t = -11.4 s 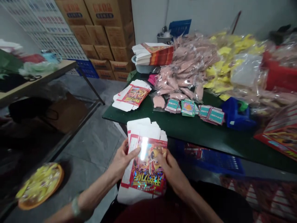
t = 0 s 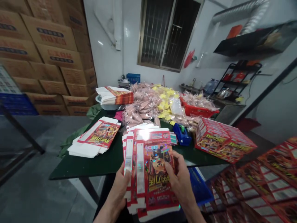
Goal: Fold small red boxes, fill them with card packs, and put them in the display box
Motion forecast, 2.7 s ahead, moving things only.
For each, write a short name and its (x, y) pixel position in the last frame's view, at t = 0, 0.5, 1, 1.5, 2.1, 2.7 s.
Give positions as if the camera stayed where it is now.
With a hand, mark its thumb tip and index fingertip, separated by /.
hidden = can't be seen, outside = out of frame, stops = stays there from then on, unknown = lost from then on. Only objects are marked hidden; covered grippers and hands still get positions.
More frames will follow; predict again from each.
stack of flat red boxes: (149, 170) (159, 132) (157, 148) (145, 172) (142, 176) (154, 157)
left hand: (137, 170)/(136, 159) (140, 142)/(149, 131) (138, 146)/(147, 145) (124, 170)/(127, 157) (138, 174)/(135, 171) (157, 188)/(152, 167)
right hand: (167, 162)/(169, 154) (177, 153)/(178, 146) (166, 154)/(177, 138) (159, 196)/(153, 194) (157, 215)/(155, 179) (166, 176)/(168, 154)

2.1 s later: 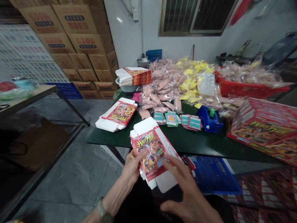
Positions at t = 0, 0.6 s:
stack of flat red boxes: (153, 154) (165, 138)
left hand: (149, 151)/(147, 147) (165, 168)/(162, 147)
right hand: (164, 189)/(165, 159) (176, 159)/(182, 137)

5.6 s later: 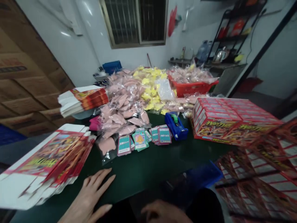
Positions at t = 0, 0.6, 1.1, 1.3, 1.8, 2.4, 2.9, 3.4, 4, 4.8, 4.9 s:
small red box: hidden hidden hidden hidden (45, 161) outside outside outside (95, 168) (103, 167) (104, 168)
left hand: (109, 201)/(115, 177) (144, 153)/(142, 146) (132, 173)/(132, 164) (39, 185)/(38, 177) (49, 178)/(42, 161) outside outside (38, 222)/(27, 211) (96, 184)/(92, 178) (84, 160)/(94, 160) (83, 161)/(92, 158)
right hand: outside/(141, 221) (166, 146)/(158, 136) (159, 144)/(155, 135) (124, 157)/(123, 159) (54, 149)/(59, 139) outside unknown

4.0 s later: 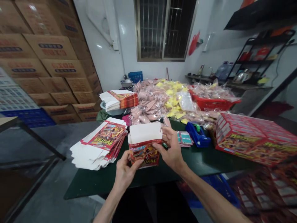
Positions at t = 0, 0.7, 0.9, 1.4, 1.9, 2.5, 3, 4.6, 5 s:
small red box: (145, 147) (151, 148) (152, 148) (151, 147) (153, 146) (154, 149) stops
left hand: (142, 160)/(137, 156) (140, 140)/(143, 143) (138, 140)/(141, 141) (140, 141)/(145, 141) (146, 142)/(149, 138) (146, 154)/(152, 142) (147, 149)/(140, 139) (148, 148)/(145, 139) (148, 148)/(145, 139)
right hand: (156, 143)/(163, 129) (166, 141)/(159, 141) (164, 140)/(162, 138) (163, 137)/(158, 135) (163, 139)/(160, 138) (164, 144)/(160, 139) (163, 147)/(165, 133) (198, 142)/(198, 146) (159, 145)/(169, 131)

